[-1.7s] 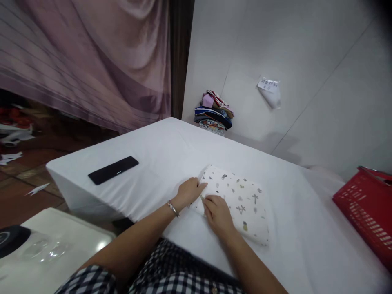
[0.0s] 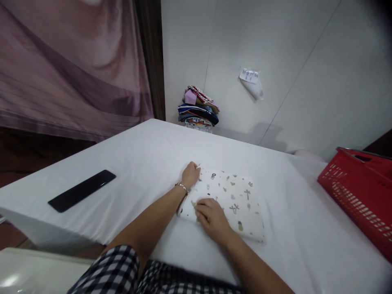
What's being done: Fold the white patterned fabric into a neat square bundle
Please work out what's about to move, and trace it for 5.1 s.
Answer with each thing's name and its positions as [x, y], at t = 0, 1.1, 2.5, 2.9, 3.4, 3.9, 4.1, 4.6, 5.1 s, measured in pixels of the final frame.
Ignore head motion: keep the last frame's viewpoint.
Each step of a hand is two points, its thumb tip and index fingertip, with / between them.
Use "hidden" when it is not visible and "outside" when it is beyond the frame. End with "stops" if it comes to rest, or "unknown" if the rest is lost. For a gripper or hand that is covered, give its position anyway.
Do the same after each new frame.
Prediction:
folded white patterned fabric: [224, 201] [220, 200] [216, 203] [216, 198] [215, 198] [213, 198] [214, 199] [215, 200] [221, 197]
left hand: [199, 168]/[197, 169] [198, 169]/[199, 170] [192, 185]/[190, 189] [192, 186]/[190, 190] [193, 188]/[190, 190] [192, 188]/[190, 191] [193, 188]/[190, 190] [193, 187]/[190, 184] [194, 185]/[191, 179]
right hand: [200, 212]/[193, 210] [227, 185]/[228, 177] [207, 177]/[203, 173] [202, 169]/[202, 171] [201, 166]/[201, 168] [197, 168]/[197, 164] [193, 175]/[194, 168] [218, 182]/[218, 173] [260, 209]/[264, 200]

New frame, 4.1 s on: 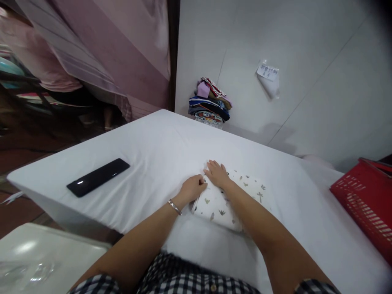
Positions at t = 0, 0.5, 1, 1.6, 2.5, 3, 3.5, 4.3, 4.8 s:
folded white patterned fabric: [225, 198] [227, 198] [232, 196] [233, 196] [228, 203] [225, 202] [226, 202] [228, 201] [228, 175]
left hand: [205, 184]/[203, 186] [205, 183]/[202, 180] [206, 181]/[203, 174] [210, 180]/[202, 172] [189, 185]/[202, 181] [199, 202]/[204, 204] [204, 200]/[209, 198] [205, 182]/[201, 178] [213, 155]/[207, 152]
right hand: [205, 170]/[206, 163] [230, 181]/[231, 172] [272, 212]/[275, 203] [268, 207]/[269, 201] [262, 240]/[263, 222] [249, 187]/[249, 183] [244, 186]/[246, 189] [249, 190]/[241, 184] [249, 179]/[251, 176]

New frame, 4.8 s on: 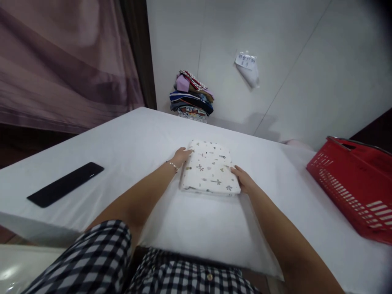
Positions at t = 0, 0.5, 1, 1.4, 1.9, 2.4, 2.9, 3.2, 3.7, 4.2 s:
left hand: [194, 149]/[188, 146] [188, 191]/[189, 175] [189, 184]/[189, 176] [186, 182]/[188, 176] [181, 183]/[184, 176] [181, 182]/[182, 175] [172, 180]/[174, 175] [172, 180]/[174, 175] [176, 180]/[180, 171] [223, 184]/[220, 186]
right hand: [230, 168]/[233, 164] [237, 175]/[240, 170] [239, 185]/[243, 178] [236, 183]/[238, 176] [228, 190]/[234, 178] [227, 189]/[233, 178] [221, 192]/[228, 179] [233, 176]/[232, 179] [227, 178]/[228, 181] [228, 183]/[224, 181]

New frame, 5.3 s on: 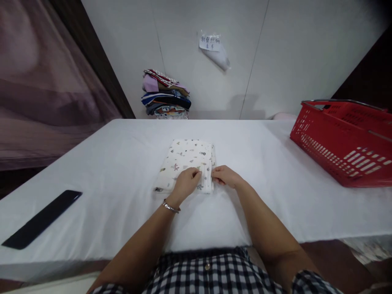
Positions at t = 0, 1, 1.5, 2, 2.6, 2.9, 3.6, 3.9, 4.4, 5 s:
left hand: [200, 173]/[201, 178] [168, 173]/[164, 169] [170, 173]/[169, 169] [211, 178]/[207, 182] [212, 176]/[208, 182] [210, 177]/[206, 180] [208, 175]/[205, 180] [206, 174]/[204, 179] [206, 174]/[205, 176] [205, 178]/[206, 176]
right hand: [211, 175]/[214, 178] [213, 187]/[213, 189] [211, 191]/[214, 192] [212, 193]/[217, 196] [213, 194]/[217, 198] [215, 188]/[212, 189] [214, 173]/[215, 175] [213, 173]/[212, 176] [211, 174]/[212, 177] [211, 178]/[212, 180]

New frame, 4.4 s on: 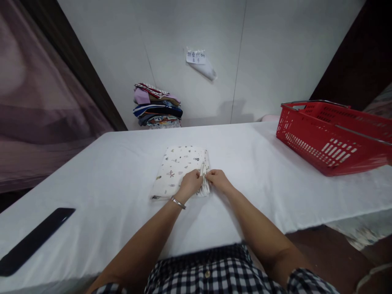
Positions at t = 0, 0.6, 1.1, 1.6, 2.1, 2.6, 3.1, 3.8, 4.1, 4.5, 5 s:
left hand: [201, 177]/[200, 180] [201, 181]/[201, 180] [202, 175]/[201, 175] [159, 186]/[157, 184] [159, 186]/[158, 184] [157, 185]/[159, 185] [158, 183]/[157, 182] [160, 182]/[159, 179] [161, 174]/[159, 173] [166, 170]/[161, 166] [163, 171]/[159, 166]
right hand: [206, 177]/[208, 179] [206, 180]/[207, 182] [206, 188]/[206, 192] [206, 194]/[203, 193] [210, 194]/[209, 194] [207, 197]/[209, 197] [209, 185]/[210, 189] [205, 174]/[209, 178] [204, 161]/[207, 163] [201, 154]/[204, 146] [201, 153]/[203, 147]

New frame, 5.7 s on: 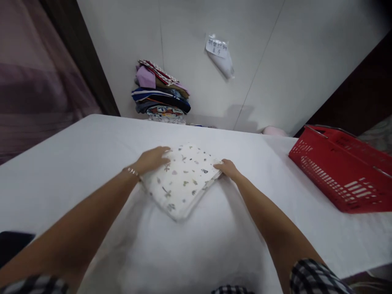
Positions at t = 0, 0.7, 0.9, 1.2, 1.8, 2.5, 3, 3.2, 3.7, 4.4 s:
folded white patterned fabric: [183, 177] [186, 174] [197, 184] [199, 191] stops
left hand: [169, 162]/[170, 152] [174, 210]/[173, 196] [166, 213]/[174, 203] [173, 224]/[175, 206] [170, 213]/[171, 206] stops
right hand: [214, 166]/[217, 166] [213, 169]/[215, 164] [223, 186]/[224, 181] [240, 192]/[237, 189] [237, 203]/[231, 201] [234, 204]/[229, 202] [241, 199]/[236, 201] [240, 203]/[236, 205] [238, 205]/[233, 203] [241, 201]/[235, 203]

